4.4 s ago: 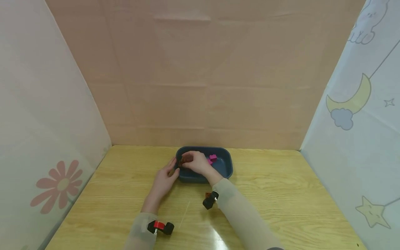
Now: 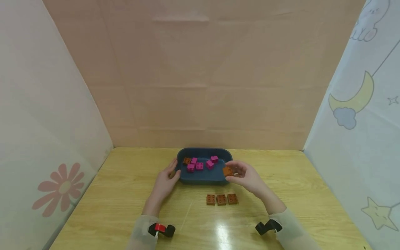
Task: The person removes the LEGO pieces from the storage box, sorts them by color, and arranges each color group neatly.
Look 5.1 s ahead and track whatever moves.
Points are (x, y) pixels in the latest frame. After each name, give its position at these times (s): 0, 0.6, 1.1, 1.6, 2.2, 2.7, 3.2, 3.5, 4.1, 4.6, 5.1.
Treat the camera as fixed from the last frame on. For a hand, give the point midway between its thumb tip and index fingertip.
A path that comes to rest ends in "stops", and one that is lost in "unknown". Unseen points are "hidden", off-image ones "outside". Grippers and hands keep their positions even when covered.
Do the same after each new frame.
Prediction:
orange LEGO brick: (229, 171) (238, 186) (242, 193) (242, 197) (242, 198) (242, 198) (242, 198) (242, 198) (242, 198) hidden hidden
right hand: (229, 174) (239, 189) (244, 198) (244, 202) (245, 202) (245, 202) (245, 202) (246, 201) (233, 182) (197, 162) (190, 157)

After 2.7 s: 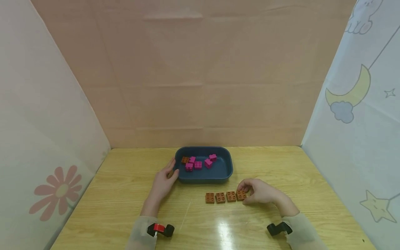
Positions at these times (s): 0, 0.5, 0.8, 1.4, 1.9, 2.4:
right hand: (244, 200) (244, 200) (245, 198) (232, 180) (195, 161) (188, 156)

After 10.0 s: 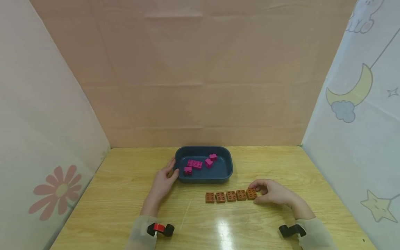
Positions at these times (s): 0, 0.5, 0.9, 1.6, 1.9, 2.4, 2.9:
right hand: (256, 197) (257, 192) (250, 179) (204, 168) (189, 165) (189, 169) (189, 171)

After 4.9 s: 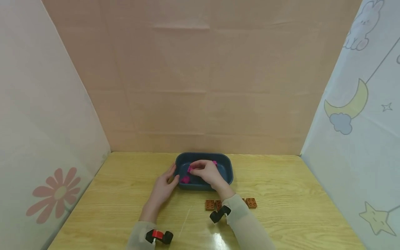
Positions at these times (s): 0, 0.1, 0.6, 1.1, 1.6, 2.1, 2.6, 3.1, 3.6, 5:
pink LEGO brick: (185, 180) (185, 180) (188, 180) (189, 178) (190, 173) (204, 175) (215, 208) (212, 216) (211, 221) (211, 221)
right hand: (192, 171) (192, 172) (188, 181) (189, 181) (190, 174) (205, 178) (216, 214) (214, 223) (212, 228) (213, 226)

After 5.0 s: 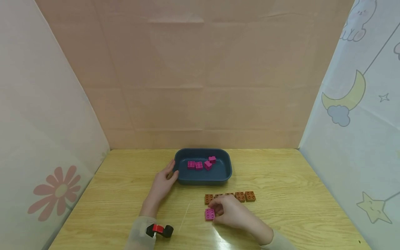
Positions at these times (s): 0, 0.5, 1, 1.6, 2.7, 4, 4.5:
right hand: (213, 220) (217, 209) (218, 187) (209, 169) (208, 168) (205, 170) (206, 170)

